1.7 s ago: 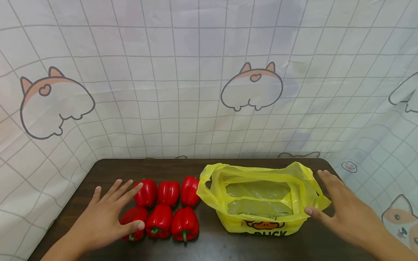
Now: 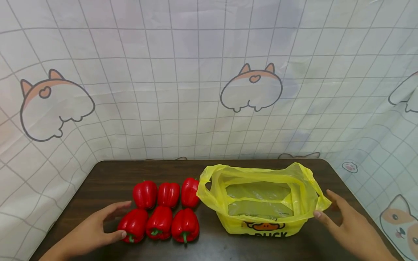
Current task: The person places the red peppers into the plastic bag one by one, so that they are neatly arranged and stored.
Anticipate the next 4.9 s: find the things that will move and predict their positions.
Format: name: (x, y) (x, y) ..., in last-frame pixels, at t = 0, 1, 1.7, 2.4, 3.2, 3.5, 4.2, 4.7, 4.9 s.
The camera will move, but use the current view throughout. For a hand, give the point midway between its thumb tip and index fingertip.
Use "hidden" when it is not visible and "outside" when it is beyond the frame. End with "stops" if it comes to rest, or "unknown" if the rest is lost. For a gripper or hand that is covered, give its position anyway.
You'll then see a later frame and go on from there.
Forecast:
red bell pepper: (133, 225) (133, 225) (134, 225) (132, 226) (133, 218) (138, 211) (159, 205) (170, 201) (175, 200)
left hand: (133, 213) (133, 216) (133, 218) (131, 219) (132, 210) (137, 204) (157, 199) (167, 195) (172, 194)

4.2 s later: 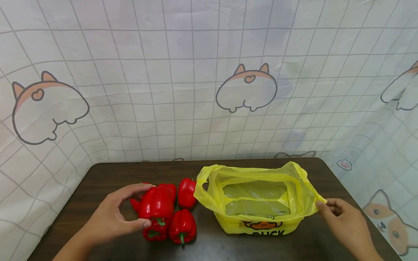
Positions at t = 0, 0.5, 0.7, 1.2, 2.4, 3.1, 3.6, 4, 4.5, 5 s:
red bell pepper: (156, 206) (167, 201) (172, 200) (185, 198) (217, 198) (235, 189) (238, 189) (236, 190) (238, 195) (236, 196)
left hand: (153, 201) (164, 196) (169, 195) (181, 193) (211, 192) (228, 184) (232, 185) (231, 186) (233, 190) (231, 191)
right hand: (315, 199) (315, 198) (315, 198) (314, 198) (314, 198) (311, 190) (311, 191) (311, 195) (315, 198) (315, 198)

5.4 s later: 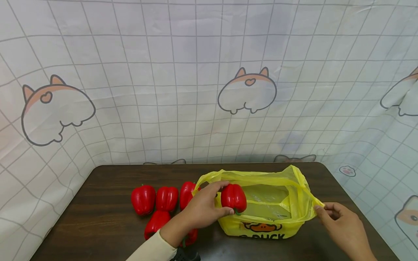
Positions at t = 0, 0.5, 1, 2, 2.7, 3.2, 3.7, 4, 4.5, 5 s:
red bell pepper: (234, 199) (234, 201) (234, 205) (241, 203) stops
left hand: (230, 194) (231, 196) (231, 201) (234, 203) (214, 201) (194, 200) (180, 199) (170, 195) (157, 193) (150, 191)

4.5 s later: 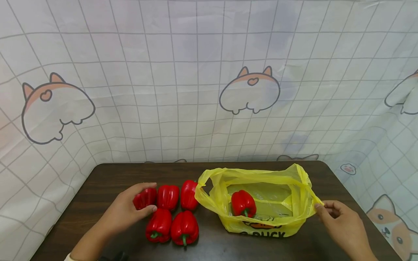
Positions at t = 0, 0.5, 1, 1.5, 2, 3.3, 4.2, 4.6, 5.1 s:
red bell pepper: (145, 197) (145, 197) (145, 197) (145, 198) (146, 197) (159, 187) (176, 191) (186, 192) (200, 193)
left hand: (158, 194) (151, 192) (147, 194) (147, 196) (147, 194) (156, 184) (173, 187) (182, 188) (197, 190)

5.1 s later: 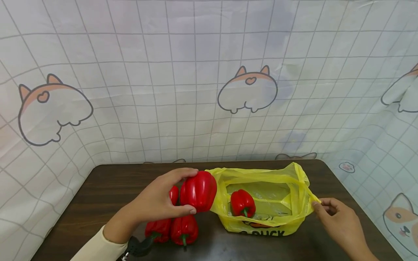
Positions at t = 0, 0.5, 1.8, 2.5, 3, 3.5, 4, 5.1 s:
red bell pepper: (199, 191) (215, 192) (236, 189) (241, 186) (238, 184) (237, 179) (234, 177) (232, 177)
left hand: (196, 189) (211, 189) (233, 187) (240, 181) (238, 180) (237, 176) (234, 174) (231, 172)

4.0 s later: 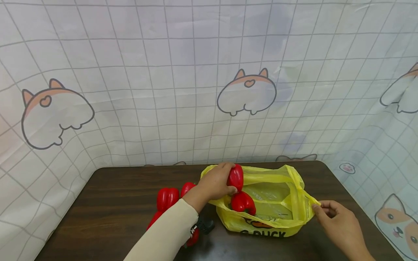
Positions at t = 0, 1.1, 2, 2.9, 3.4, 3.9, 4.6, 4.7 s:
red bell pepper: (155, 218) (155, 218) (155, 218) (155, 218) (155, 218) (158, 226) stops
left hand: (234, 176) (231, 173) (193, 186) (172, 204) (163, 216) (161, 221) (159, 226) (159, 225)

